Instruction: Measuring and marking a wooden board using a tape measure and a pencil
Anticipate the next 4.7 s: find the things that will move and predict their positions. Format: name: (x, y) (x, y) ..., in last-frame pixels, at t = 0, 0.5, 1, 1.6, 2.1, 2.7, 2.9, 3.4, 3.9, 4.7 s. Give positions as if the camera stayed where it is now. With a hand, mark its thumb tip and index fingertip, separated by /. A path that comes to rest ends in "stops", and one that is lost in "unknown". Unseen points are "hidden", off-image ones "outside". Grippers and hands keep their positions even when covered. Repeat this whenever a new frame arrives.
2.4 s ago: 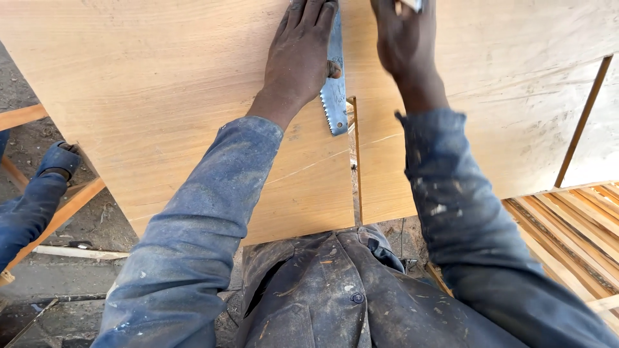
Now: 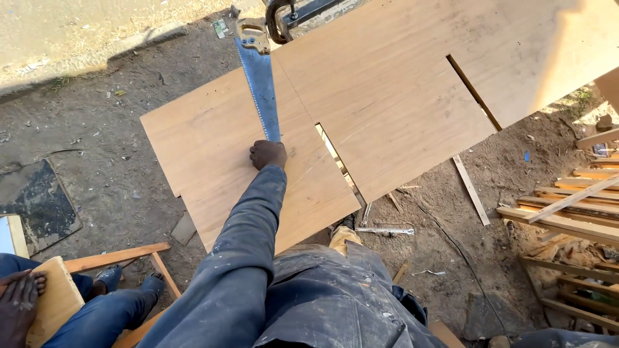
hand saw with wooden handle: (258, 77) (261, 73) (256, 79) (235, 80) (275, 121) (319, 158) (322, 161) (230, 180) (241, 219) (115, 142)
left hand: (279, 142)/(262, 149) (276, 146)/(267, 151) (273, 150)/(269, 147) (246, 130)/(249, 135) (271, 209)/(271, 213) (252, 226)/(252, 235) (232, 226)/(230, 236) (115, 206)/(123, 213) (152, 210)/(149, 215) (44, 85)/(11, 44)

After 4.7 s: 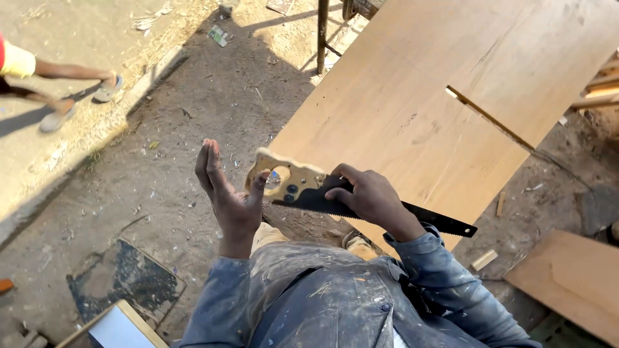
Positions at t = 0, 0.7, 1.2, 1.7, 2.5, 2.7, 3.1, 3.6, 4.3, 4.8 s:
hand saw with wooden handle: (334, 196) (237, 189) (258, 177) (264, 171) (262, 173) (261, 173) (263, 173) (265, 174) (270, 180) (270, 181)
left hand: (267, 170)/(212, 140) (217, 159)/(223, 160) (227, 141)/(231, 144) (227, 144)/(231, 147) (222, 148)/(224, 155) (222, 149)/(224, 155) (225, 149)/(226, 156) (227, 149)/(227, 156) (231, 156)/(231, 163) (233, 157)/(233, 163)
right hand: (328, 192)/(335, 179) (267, 206)/(282, 200) (327, 230)/(326, 232) (330, 215)/(332, 221) (335, 221)/(333, 222) (335, 222)/(333, 222) (337, 221)/(335, 222) (339, 223)/(337, 223) (346, 228)/(343, 228) (346, 228)/(344, 228)

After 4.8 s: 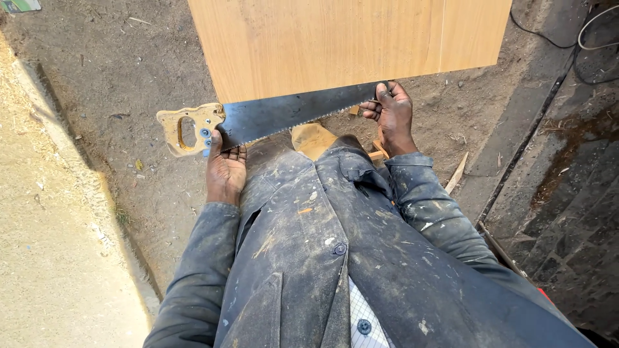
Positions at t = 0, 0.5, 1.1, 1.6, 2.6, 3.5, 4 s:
left hand: (214, 131)/(221, 133) (233, 126)/(236, 128) (234, 130)/(236, 133) (234, 128)/(237, 132) (309, 139)/(306, 109) (307, 124)/(318, 100) (309, 124)/(318, 101)

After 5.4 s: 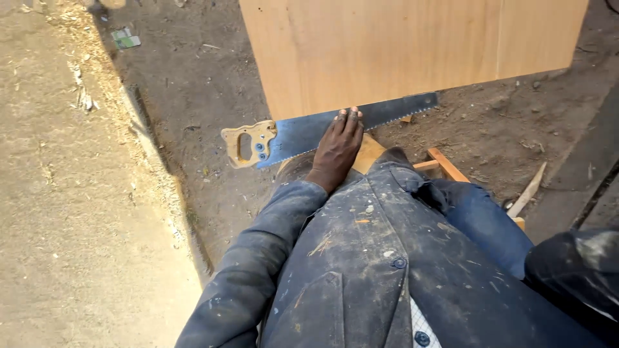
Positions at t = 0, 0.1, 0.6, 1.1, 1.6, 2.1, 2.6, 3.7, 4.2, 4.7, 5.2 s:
black and white pencil: hidden (580, 137) (451, 72) (441, 75) (441, 72) (426, 72) (411, 80) (386, 77) (346, 84) (305, 88) (289, 107)
left hand: (353, 134)/(360, 115) (354, 134)/(360, 115) (354, 137)/(360, 115) (353, 135)/(361, 117) (352, 135)/(360, 115) (352, 135)/(359, 115) (355, 134)/(361, 114) (354, 133)/(362, 112) (355, 132)/(362, 115) (356, 132)/(363, 115) (357, 134)/(363, 128)
right hand: (595, 164)/(601, 141) (572, 144)/(583, 117) (431, 79)/(419, 85) (422, 84)/(410, 92) (425, 83)/(412, 91) (413, 83)/(400, 93) (394, 89)/(383, 96) (375, 88)/(370, 100) (341, 97)/(336, 105) (304, 104)/(306, 112) (282, 116)/(276, 119)

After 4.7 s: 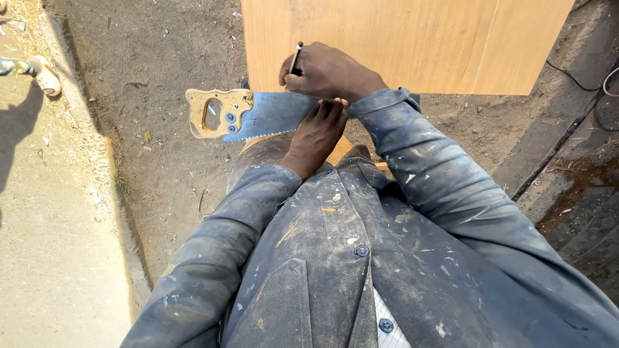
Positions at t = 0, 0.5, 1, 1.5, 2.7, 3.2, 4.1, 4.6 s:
hand saw with wooden handle: (295, 111) (293, 116) (294, 116) (294, 112) (279, 139) (142, 122) (85, 54) (114, 5)
black and white pencil: (294, 62) (272, 79) (275, 71) (299, 69) (458, 118) (306, 127) (293, 122) (293, 119)
left hand: (335, 121)/(346, 105) (335, 123)/(343, 118) (334, 124)/(337, 125) (331, 121)/(341, 107) (258, 142)/(278, 140) (137, 127)/(138, 128) (83, 61)/(73, 47) (106, 9)/(107, 10)
right hand: (291, 79)/(290, 89) (264, 88)/(254, 90) (270, 84)/(268, 91) (289, 84)/(296, 91) (442, 123)/(432, 134) (320, 139)/(321, 107) (296, 137)/(310, 103) (292, 131)/(297, 105)

